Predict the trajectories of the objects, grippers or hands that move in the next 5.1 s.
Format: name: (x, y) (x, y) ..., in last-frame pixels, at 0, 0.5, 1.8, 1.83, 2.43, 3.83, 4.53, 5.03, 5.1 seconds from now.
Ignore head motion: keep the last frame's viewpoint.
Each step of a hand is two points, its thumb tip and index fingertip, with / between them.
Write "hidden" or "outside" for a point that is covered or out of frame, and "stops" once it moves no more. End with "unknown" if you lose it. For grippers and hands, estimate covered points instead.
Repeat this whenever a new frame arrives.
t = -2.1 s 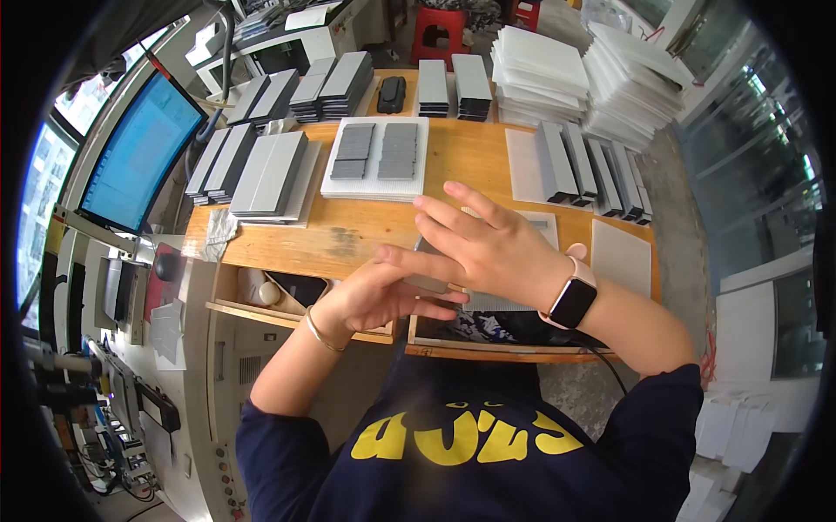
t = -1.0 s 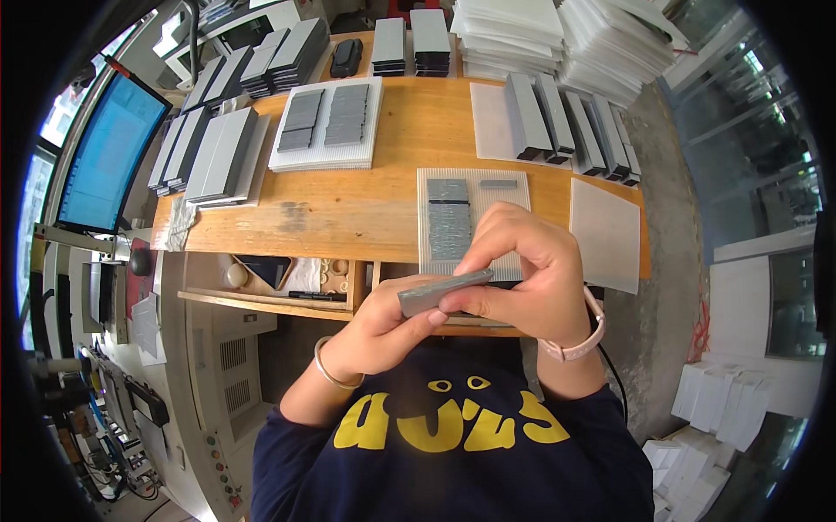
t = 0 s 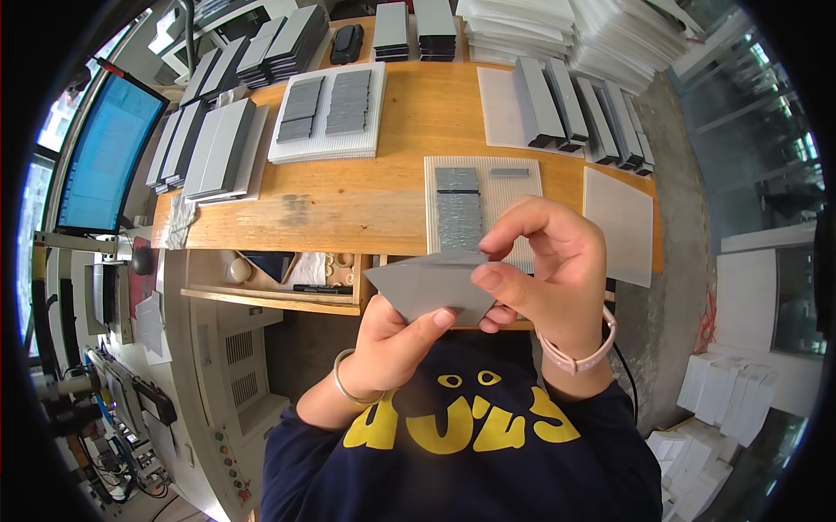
stack of thin gray plates: (434, 287) (412, 281) (357, 259) (359, 261) (375, 272) (361, 253) (319, 245) stops
left hand: (446, 309)/(479, 272) (425, 305)/(457, 267) (365, 284)/(389, 265) (366, 286)/(390, 267) (378, 299)/(401, 282) (361, 273)/(375, 248) (326, 264)/(343, 230) (340, 264)/(354, 227) (341, 265)/(355, 227)
right hand: (470, 275)/(489, 242) (461, 240)/(456, 235) (388, 208)/(386, 203) (391, 213)/(390, 207) (414, 231)/(420, 225) (358, 179)/(364, 170) (381, 184)/(380, 175) (359, 217)/(362, 213) (358, 218)/(362, 214)

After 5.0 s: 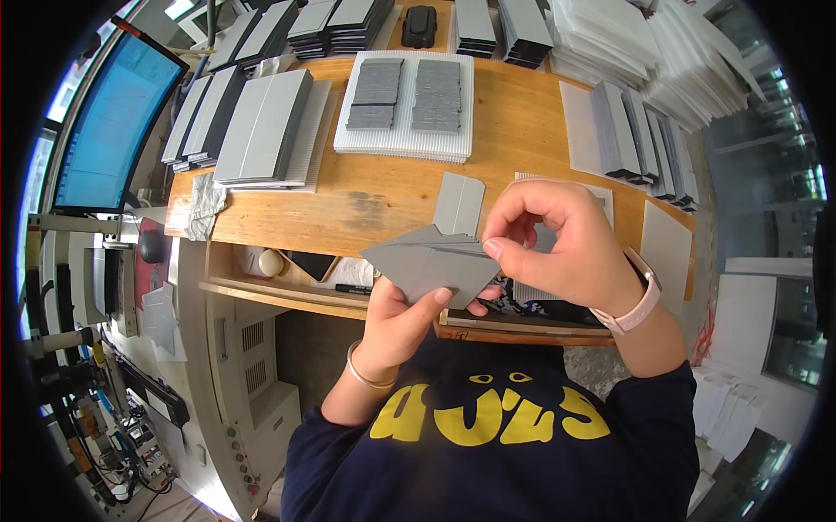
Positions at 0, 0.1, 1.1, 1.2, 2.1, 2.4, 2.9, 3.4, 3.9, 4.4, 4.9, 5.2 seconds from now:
stack of thin gray plates: (434, 266) (432, 267) (444, 265) (443, 266) (411, 263) (408, 259) (427, 258) (430, 262) (430, 264) (425, 259) (421, 263) (417, 264)
thin gray plate: hidden hidden (462, 237) (465, 227) (463, 196) (465, 198) (465, 198) (465, 198) (465, 198) (465, 198) (465, 198) hidden
thin gray plate: hidden hidden hidden hidden hidden hidden hidden hidden hidden hidden (442, 223) (461, 196)
left hand: (447, 289)/(466, 249) (449, 290)/(468, 250) (455, 289)/(472, 253) (455, 288)/(471, 253) (421, 284)/(436, 249) (417, 280)/(434, 246) (439, 280)/(456, 240) (444, 284)/(459, 243) (447, 288)/(456, 244) (440, 284)/(445, 240) (434, 282)/(439, 240) (430, 282)/(435, 243)
right hand: (494, 248)/(500, 246) (494, 250)/(502, 248) (506, 234)/(513, 228) (508, 221)/(512, 214) (498, 165)/(496, 168) (494, 182)/(495, 174) (488, 240)/(482, 212) (493, 250)/(491, 197) (486, 252)/(488, 244) (479, 241)/(478, 203) (483, 230)/(488, 189) (510, 182)/(516, 147)

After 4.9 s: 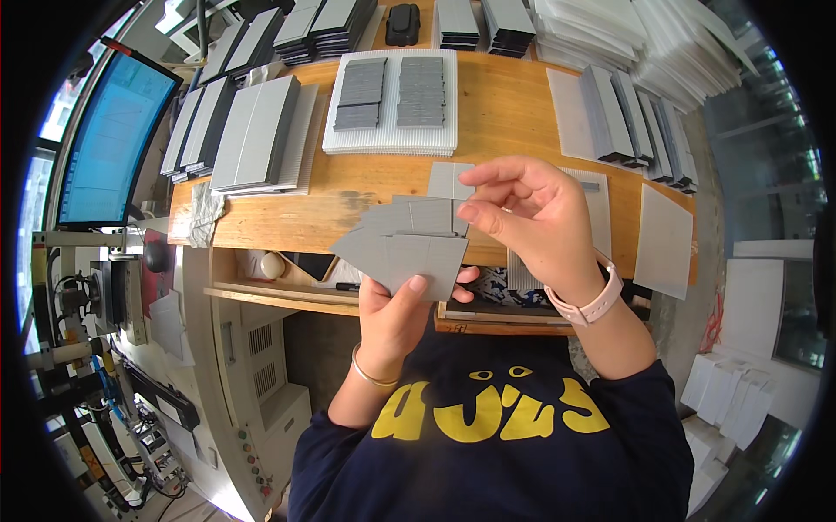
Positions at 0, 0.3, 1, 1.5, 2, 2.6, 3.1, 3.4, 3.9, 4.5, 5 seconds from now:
thin gray plate: (426, 215) (442, 188) (446, 210) (446, 212) (446, 210) (448, 198) (448, 189) stops
left hand: (423, 275)/(427, 233) (420, 275)/(424, 236) (423, 273)/(432, 235) (427, 269)/(435, 229) (424, 271)/(434, 234) (409, 272)/(417, 238) (421, 273)/(420, 232) (430, 282)/(432, 237) (431, 293)/(430, 244) (435, 299)/(426, 255) (437, 299)/(430, 252)
right hand: (465, 220)/(469, 179) (489, 170)/(493, 134) (469, 197)/(438, 177) (461, 204)/(440, 182) (470, 186)/(432, 179) (470, 166)/(463, 158) (455, 236)/(454, 222) (465, 246)/(467, 232) (473, 266)/(476, 243) (465, 252)/(469, 243) (464, 255)/(468, 244)

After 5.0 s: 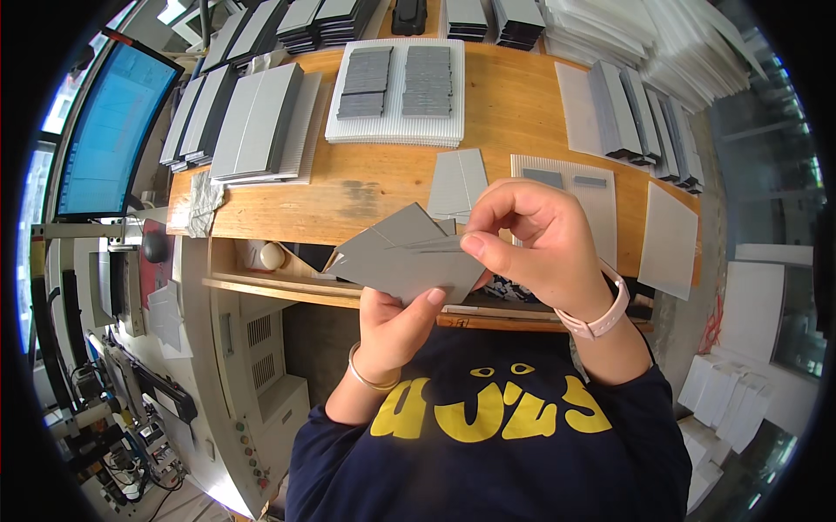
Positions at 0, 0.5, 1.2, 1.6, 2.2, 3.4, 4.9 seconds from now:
thin gray plate: hidden hidden (446, 224) (445, 227) (440, 218) (471, 134) (422, 192)
right hand: (470, 249)/(475, 237) (472, 241)/(475, 224) (486, 218)/(470, 186) (479, 233)/(472, 221) (475, 197)/(476, 186) (519, 101)/(520, 74) (467, 159)/(471, 159)

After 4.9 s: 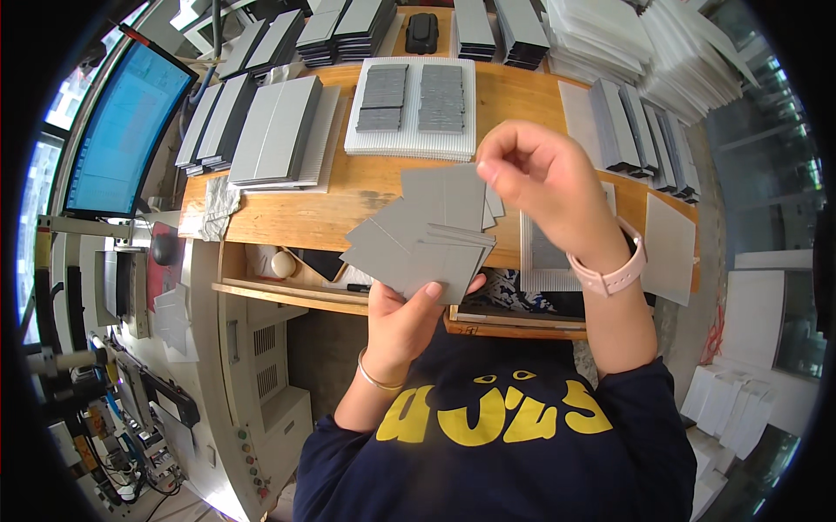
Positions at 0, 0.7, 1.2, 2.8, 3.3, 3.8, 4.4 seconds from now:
stack of thin gray plates: (415, 256) (406, 250) (427, 229) (398, 194) (398, 195) (395, 199) (402, 201)
thin gray plate: (444, 198) (469, 192) stops
left hand: (438, 284)/(429, 234) (431, 279)/(422, 236) (441, 249)/(426, 217) (396, 231)/(366, 162) (406, 220)/(387, 157) (393, 232)/(381, 179) (396, 242)/(391, 197)
right hand: (484, 170)/(487, 170) (488, 159)/(494, 165) (427, 290)/(487, 168) (384, 213)/(413, 147) (386, 223)/(406, 156) (382, 227)/(409, 151) (376, 231)/(400, 155)

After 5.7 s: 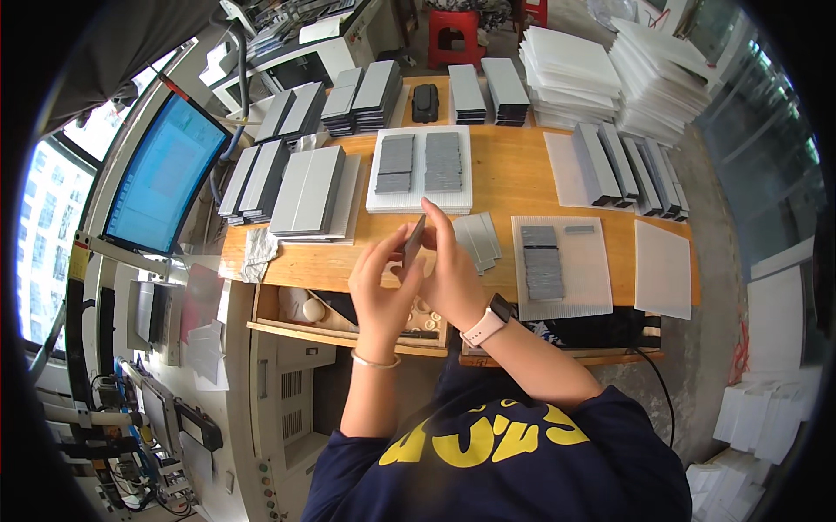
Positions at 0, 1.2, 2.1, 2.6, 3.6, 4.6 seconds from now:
stack of thin gray plates: (413, 243) (559, 301) (509, 311) (482, 324) (469, 323) (443, 307)
left hand: (409, 258)/(394, 227) (551, 302)/(555, 244) (500, 340)/(507, 330) (486, 348)/(504, 324) (476, 342)/(499, 303) (450, 329)/(471, 296)
right hand: (401, 265)/(429, 203) (565, 326)/(565, 252) (489, 315)/(505, 298) (484, 328)/(489, 295) (511, 317)/(515, 291) (484, 295)/(487, 281)

